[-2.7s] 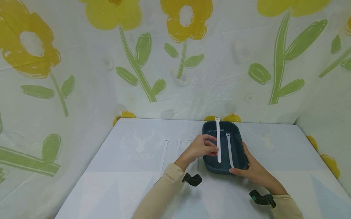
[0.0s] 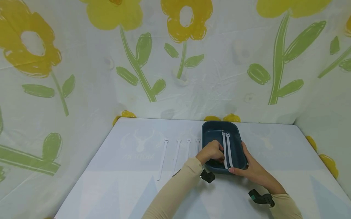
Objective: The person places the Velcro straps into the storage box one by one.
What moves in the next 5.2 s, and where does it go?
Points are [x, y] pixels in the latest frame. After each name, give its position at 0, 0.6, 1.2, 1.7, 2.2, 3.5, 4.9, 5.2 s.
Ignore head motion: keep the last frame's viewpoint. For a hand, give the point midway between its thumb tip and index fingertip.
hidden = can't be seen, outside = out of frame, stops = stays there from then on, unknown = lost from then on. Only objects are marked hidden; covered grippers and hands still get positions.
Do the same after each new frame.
left hand: [223, 156] [223, 157] [223, 157] [225, 154] [217, 146] [177, 135] [161, 140] [161, 142]

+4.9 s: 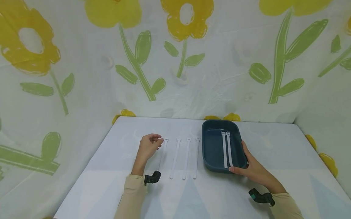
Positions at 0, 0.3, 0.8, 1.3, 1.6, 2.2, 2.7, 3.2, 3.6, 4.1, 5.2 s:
white Velcro strap: [162, 158] [162, 158] [162, 158] [162, 158] [162, 159] [162, 158] [162, 157] [162, 157] [162, 157] [162, 156] [168, 150]
left hand: [161, 139] [161, 142] [161, 147] [161, 150] [161, 152] [162, 155] [162, 155] [161, 154] [161, 153] [161, 151] [166, 145]

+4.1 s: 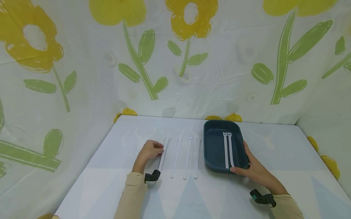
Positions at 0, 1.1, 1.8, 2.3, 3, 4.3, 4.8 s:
white Velcro strap: [163, 155] [169, 149] [181, 143] [189, 138] [200, 137] [212, 137] [216, 138]
left hand: [162, 150] [168, 144] [179, 138] [188, 134] [199, 132] [211, 133] [214, 133]

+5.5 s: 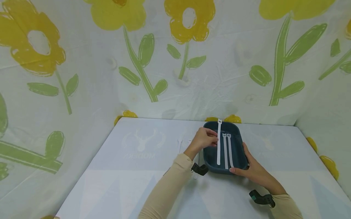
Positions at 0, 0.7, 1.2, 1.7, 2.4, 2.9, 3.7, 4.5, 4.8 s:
white Velcro strap: [219, 142] [221, 145] [222, 146] [223, 147] [222, 149] stops
left hand: [218, 138] [219, 141] [220, 142] [220, 144] [217, 148] [219, 148] [219, 148] [215, 136] [202, 131]

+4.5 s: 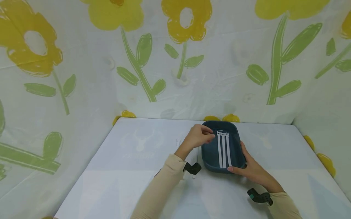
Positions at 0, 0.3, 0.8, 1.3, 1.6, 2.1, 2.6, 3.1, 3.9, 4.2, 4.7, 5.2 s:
white Velcro strap: [178, 146] [178, 146] [178, 146] [178, 146] [178, 146] [178, 146] [178, 146] [178, 146] [173, 155] stops
left hand: [213, 135] [201, 130] [184, 130] [175, 135] [173, 136] [175, 141] [174, 145] [174, 149] [174, 156] stops

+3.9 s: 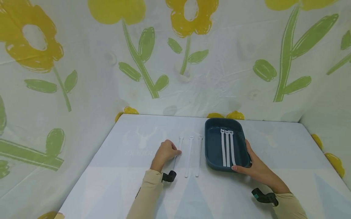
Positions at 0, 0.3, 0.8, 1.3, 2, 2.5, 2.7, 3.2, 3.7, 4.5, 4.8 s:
white Velcro strap: [177, 157] [177, 157] [177, 155] [176, 155] [177, 152] [181, 149] [183, 147] [188, 144] [196, 139] [210, 135] [216, 137]
left hand: [177, 153] [177, 154] [176, 153] [176, 152] [177, 150] [180, 146] [182, 145] [186, 141] [193, 135] [209, 132] [214, 134]

